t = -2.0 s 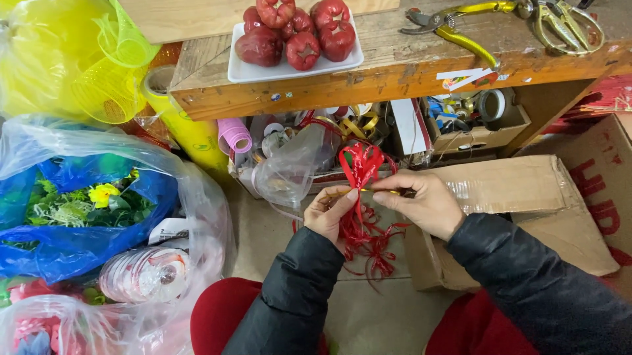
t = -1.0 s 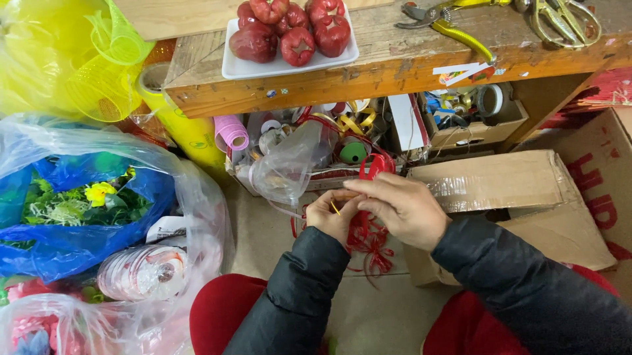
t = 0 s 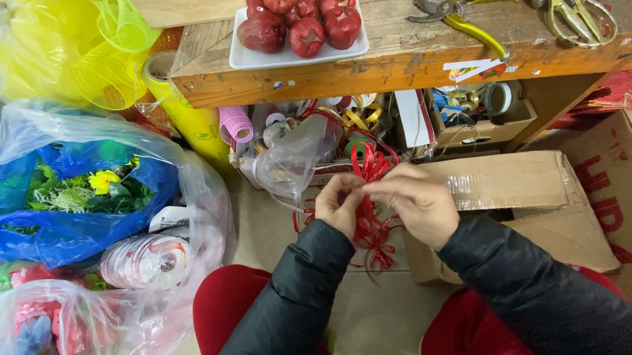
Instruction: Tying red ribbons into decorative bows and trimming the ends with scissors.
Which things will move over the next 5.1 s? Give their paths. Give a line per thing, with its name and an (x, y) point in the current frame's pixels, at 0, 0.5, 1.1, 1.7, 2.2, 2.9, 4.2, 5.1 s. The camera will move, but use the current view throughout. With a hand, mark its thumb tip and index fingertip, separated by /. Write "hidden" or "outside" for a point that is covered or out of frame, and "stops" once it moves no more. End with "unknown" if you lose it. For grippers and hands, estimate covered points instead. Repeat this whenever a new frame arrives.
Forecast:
red ribbon bow: (369, 187) (368, 184) (373, 188) (380, 189) (389, 171) (390, 190) (407, 193) (383, 195)
gold twist tie: (365, 187) (372, 175) (385, 185) (388, 184) (391, 180) (394, 173) hidden hidden
left hand: (359, 185)/(362, 180) (359, 180)/(359, 171) (366, 183)/(368, 175) (375, 188)/(375, 180) (391, 192)/(396, 182) (398, 198)/(390, 186) (389, 198)/(394, 190) (383, 194)/(376, 185)
right hand: (374, 195)/(364, 189) (395, 178)/(389, 173) (382, 193)/(383, 188) (384, 194)/(382, 193) (399, 173)/(399, 179) (391, 181)/(390, 181) (393, 176)/(395, 181) (388, 192)/(387, 188)

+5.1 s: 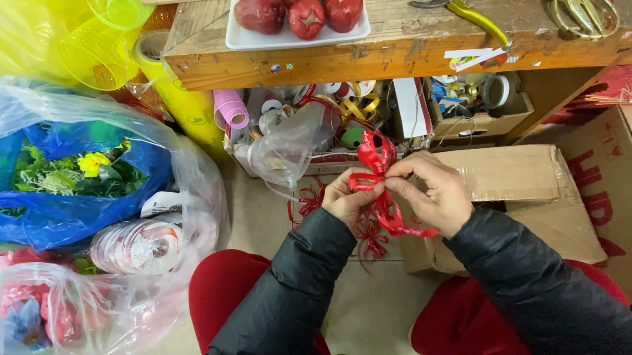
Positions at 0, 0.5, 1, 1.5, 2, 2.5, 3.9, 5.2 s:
red ribbon bow: (381, 183) (374, 181) (382, 183) (376, 178) (377, 177) (354, 171) (398, 180) (389, 187)
gold twist tie: hidden hidden (389, 185) (392, 171) (363, 175) (353, 172) hidden hidden
left hand: (381, 183)/(374, 174) (382, 179)/(377, 174) (384, 184)/(379, 180) (375, 185)/(369, 177) (376, 200)/(374, 188) (354, 178)/(350, 170) (379, 182)/(348, 158) (385, 199)/(383, 196)
right hand: (386, 179)/(386, 175) (388, 180)/(386, 164) (396, 177)/(395, 182) (397, 173)/(399, 164) (379, 192)/(385, 194) (432, 102)/(436, 106) (393, 172)/(393, 164) (386, 190)/(386, 187)

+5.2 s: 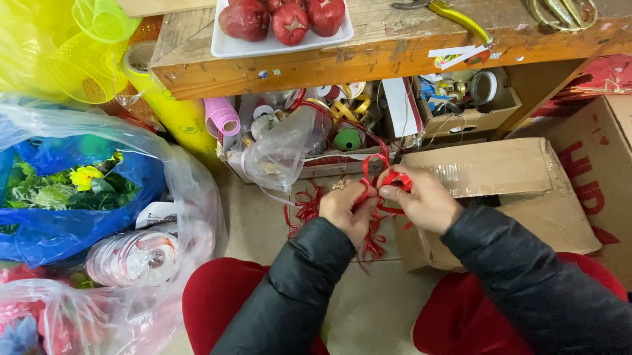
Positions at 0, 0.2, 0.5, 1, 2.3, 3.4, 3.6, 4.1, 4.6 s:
red ribbon bow: (381, 185) (385, 185) (367, 182) (381, 182) (378, 188) (438, 139) (459, 128) (418, 156) (410, 160)
gold twist tie: hidden hidden hidden hidden (378, 186) (432, 141) (454, 129) (414, 157) (405, 162)
left hand: (378, 198)/(375, 195) (376, 197)/(374, 197) (367, 189)/(362, 182) (377, 197)/(371, 188) (372, 189)/(363, 174) (381, 215)/(376, 193) (373, 214)/(369, 200) (394, 198)/(386, 177) (404, 203)/(403, 195)
right hand: (378, 189)/(378, 185) (382, 187)/(382, 186) (397, 179)/(385, 152) (378, 183)/(380, 177) (380, 191)/(388, 179) (450, 131)/(451, 125) (471, 120)/(471, 116) (435, 146)/(429, 136) (425, 148)/(420, 139)

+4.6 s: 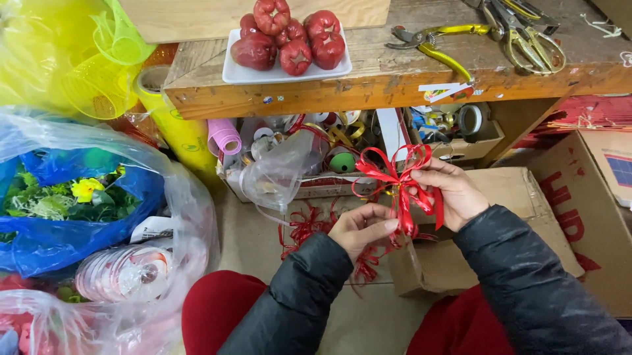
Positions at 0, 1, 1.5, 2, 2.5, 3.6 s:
red ribbon bow: (401, 183) (397, 183) (410, 169) (436, 151) (344, 235) (322, 216)
gold twist tie: (396, 184) (391, 184) (405, 171) hidden hidden hidden
gold-handled scissors: (525, 41) (525, 41) (525, 41) (525, 41) (525, 41) (501, 141)
left hand: (395, 223)/(394, 215) (393, 212)/(379, 193) (402, 231)/(387, 202) (401, 234)/(394, 215) (340, 201)/(343, 195) (312, 186)/(306, 165)
right hand: (414, 172)/(410, 164) (412, 171)/(409, 164) (426, 159)/(424, 154) (449, 145)/(449, 144) (470, 110)/(477, 102) (483, 179)/(483, 167)

